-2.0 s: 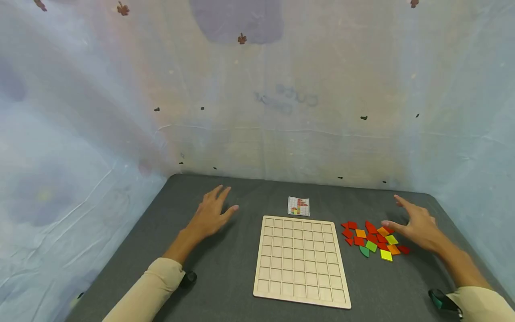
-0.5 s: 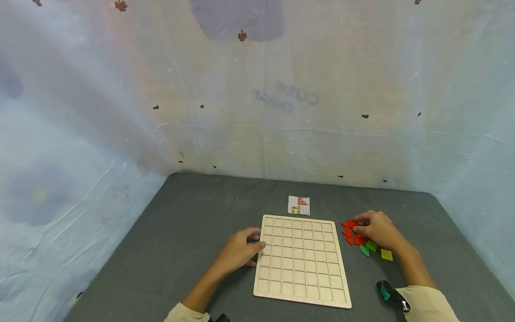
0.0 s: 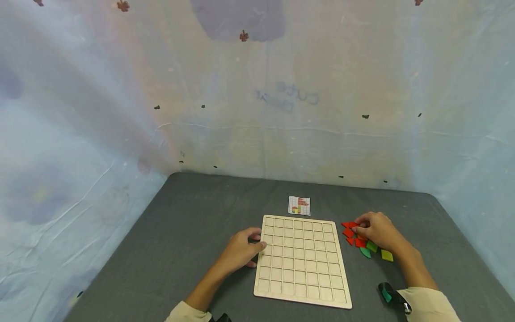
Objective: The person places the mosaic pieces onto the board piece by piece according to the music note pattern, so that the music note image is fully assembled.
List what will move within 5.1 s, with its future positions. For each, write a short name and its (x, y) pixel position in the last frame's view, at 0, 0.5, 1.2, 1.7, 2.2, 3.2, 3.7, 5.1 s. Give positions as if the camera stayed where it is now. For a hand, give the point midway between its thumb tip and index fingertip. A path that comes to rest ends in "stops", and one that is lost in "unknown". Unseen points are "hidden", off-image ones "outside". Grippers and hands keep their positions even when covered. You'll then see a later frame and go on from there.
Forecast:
red square mosaic tile: (353, 224) (349, 221) (327, 222) (316, 221) (307, 222) (301, 224) stops
right hand: (352, 229) (346, 226) (324, 226) (312, 226) (304, 225) (298, 227) (297, 226) (310, 220)

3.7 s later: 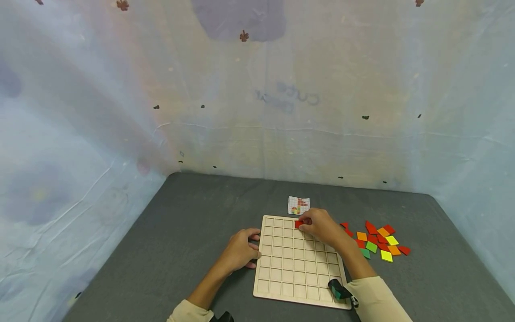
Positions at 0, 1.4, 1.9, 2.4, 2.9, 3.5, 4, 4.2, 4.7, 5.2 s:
red triangle mosaic tile: (345, 224) (345, 224) (345, 224) (345, 224) (345, 224) (345, 224) (347, 227) (347, 226) (343, 223) (331, 220)
right hand: (296, 227) (309, 221) (322, 220) (335, 222) (339, 224) (341, 226) (343, 230) (343, 230) (339, 227) (326, 224)

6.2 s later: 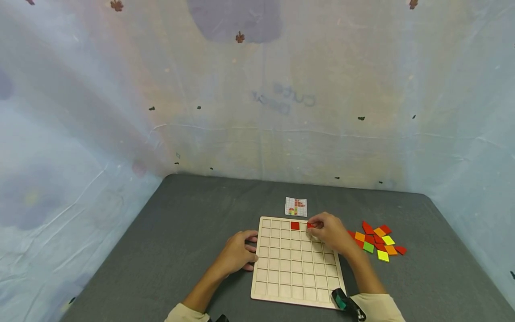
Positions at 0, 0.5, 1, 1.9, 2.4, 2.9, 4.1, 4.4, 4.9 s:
right hand: (305, 230) (303, 231) (305, 232) (305, 231) (304, 231) (306, 232) (305, 230) (310, 227) (331, 221)

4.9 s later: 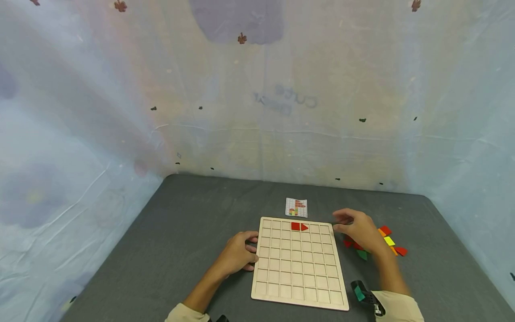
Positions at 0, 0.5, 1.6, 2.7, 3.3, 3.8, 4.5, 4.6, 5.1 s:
red square mosaic tile: (351, 235) (351, 235) (350, 233) (337, 225) (321, 224) (309, 226) (301, 233) stops
right hand: (331, 222) (345, 226) (349, 236) (336, 229) (319, 229) (307, 230) (300, 237) stops

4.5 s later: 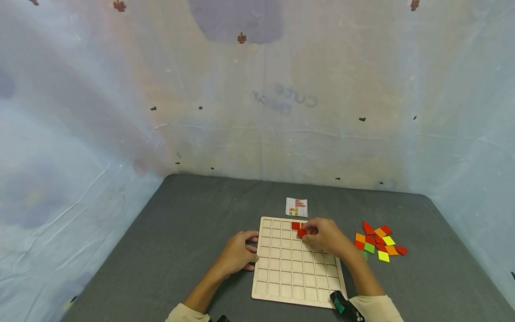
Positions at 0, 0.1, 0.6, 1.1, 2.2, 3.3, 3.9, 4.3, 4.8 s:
right hand: (300, 237) (300, 237) (298, 236) (295, 237) (326, 225) (366, 228) (368, 230) stops

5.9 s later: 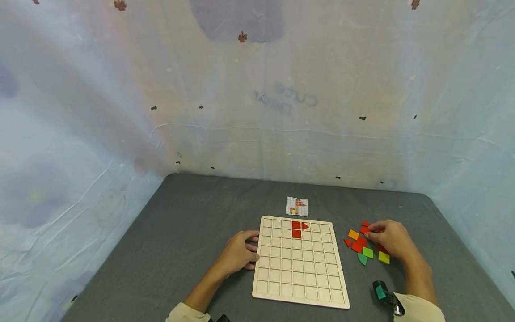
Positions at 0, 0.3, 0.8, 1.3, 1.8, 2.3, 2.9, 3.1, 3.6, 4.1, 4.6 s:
red square mosaic tile: (365, 230) (362, 226) (345, 224) (329, 226) (316, 230) (308, 235) stops
right hand: (366, 234) (362, 230) (344, 228) (326, 230) (315, 234) (307, 238) (306, 237) (307, 236) (322, 226) (343, 220) (355, 222)

